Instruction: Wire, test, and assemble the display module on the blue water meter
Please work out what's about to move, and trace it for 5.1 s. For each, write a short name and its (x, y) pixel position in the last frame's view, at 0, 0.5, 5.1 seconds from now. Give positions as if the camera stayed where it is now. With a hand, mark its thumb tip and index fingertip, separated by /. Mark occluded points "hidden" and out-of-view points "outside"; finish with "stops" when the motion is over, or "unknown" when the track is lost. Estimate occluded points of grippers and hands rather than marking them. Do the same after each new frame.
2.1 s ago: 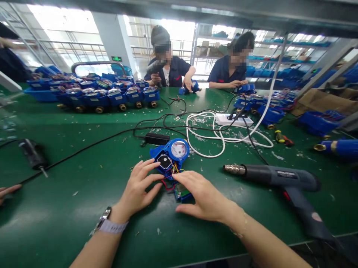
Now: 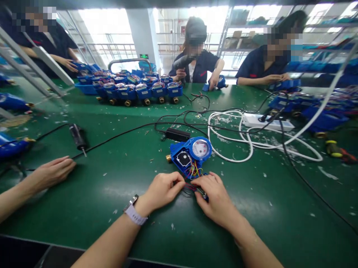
LCD display module in blue housing: (202, 194) (202, 194) (199, 176)
left hand: (184, 183)/(183, 187) (187, 187)/(187, 187) (193, 189)/(192, 196)
right hand: (198, 191)/(191, 186) (201, 194)/(192, 182) (187, 193)/(189, 190)

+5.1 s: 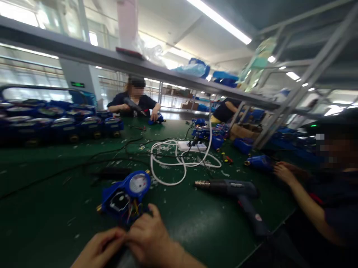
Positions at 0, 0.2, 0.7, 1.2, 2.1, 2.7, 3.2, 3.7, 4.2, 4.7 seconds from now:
LCD display module in blue housing: (144, 214) (143, 226) (142, 232) (140, 231) (142, 234) (141, 234) (143, 234) stops
left hand: (130, 234)/(130, 245) (128, 233)/(128, 241) (127, 234)/(127, 239) (127, 236)/(125, 245) (124, 236)/(124, 243) (125, 235)/(128, 239) (126, 242)/(132, 241) (128, 242)/(131, 241) (128, 244)/(131, 240) (130, 239)/(126, 247)
right hand: (125, 245)/(128, 239) (132, 234)/(132, 236) (130, 234)/(127, 240) (129, 236)/(125, 243) (136, 232)/(133, 240) (139, 233)/(130, 235) (136, 232)/(131, 237) (134, 234)/(132, 237) stops

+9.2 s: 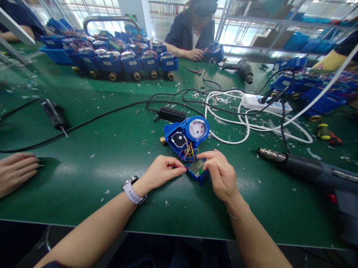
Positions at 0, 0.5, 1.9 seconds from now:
right hand: (207, 162)/(203, 170) (190, 175)/(189, 162) (192, 177)/(186, 165)

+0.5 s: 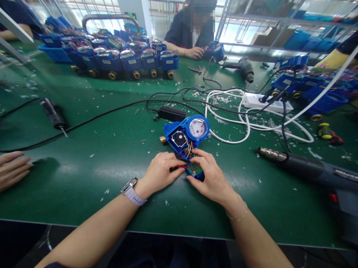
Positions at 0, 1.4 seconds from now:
left hand: (183, 167)/(185, 166) (186, 169)/(188, 172)

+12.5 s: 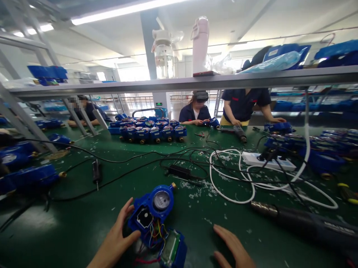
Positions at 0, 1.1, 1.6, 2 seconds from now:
blue water meter body: (152, 211) (172, 197) stops
LCD display module in blue housing: (173, 249) (173, 249) (173, 249) (175, 238)
dark green-handled screwdriver: hidden hidden (202, 214) (196, 218)
left hand: (138, 223)/(130, 201) (162, 213)/(157, 188) (144, 228)/(144, 239) (173, 251)/(175, 225)

